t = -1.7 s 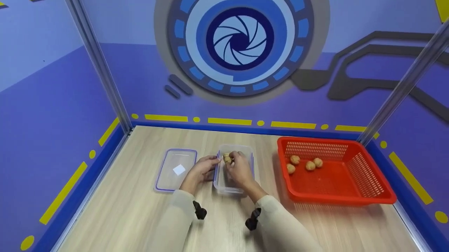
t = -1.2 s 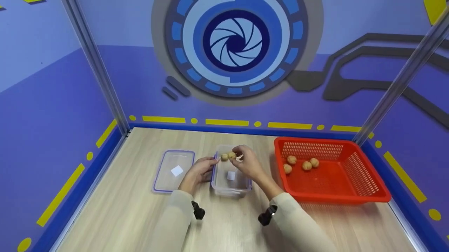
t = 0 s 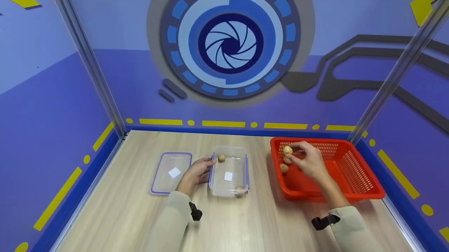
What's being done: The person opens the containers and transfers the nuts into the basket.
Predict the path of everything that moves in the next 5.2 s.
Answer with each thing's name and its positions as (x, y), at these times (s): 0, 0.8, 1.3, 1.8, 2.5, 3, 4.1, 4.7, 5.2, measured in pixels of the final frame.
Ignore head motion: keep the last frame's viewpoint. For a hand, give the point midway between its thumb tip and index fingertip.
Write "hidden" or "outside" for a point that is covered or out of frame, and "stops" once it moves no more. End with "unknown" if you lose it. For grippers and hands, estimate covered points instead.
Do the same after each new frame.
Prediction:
round tan walnut: (288, 150) (297, 157) (297, 159) (297, 160) (294, 167) stops
right hand: (289, 153) (299, 160) (299, 161) (299, 162) (296, 157) (265, 153) (224, 160) (224, 163) (223, 167)

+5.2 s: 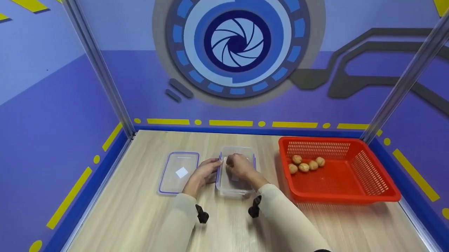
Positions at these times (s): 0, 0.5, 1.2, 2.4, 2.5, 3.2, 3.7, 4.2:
round tan walnut: hidden hidden (242, 165) (303, 162) (303, 162) (302, 164) stops
right hand: (230, 167) (233, 169) (243, 167) (305, 163) (305, 163) (304, 165) stops

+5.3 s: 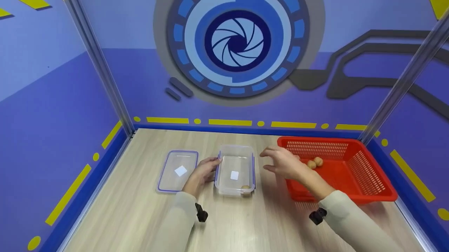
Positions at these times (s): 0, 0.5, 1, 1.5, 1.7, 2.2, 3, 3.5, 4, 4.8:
round tan walnut: (246, 190) hidden hidden hidden hidden hidden (275, 160) (302, 160) (301, 168) (301, 169)
right hand: (263, 164) (245, 180) (243, 184) (245, 186) (246, 186) (244, 184) (276, 165) (304, 163) (303, 169) (303, 171)

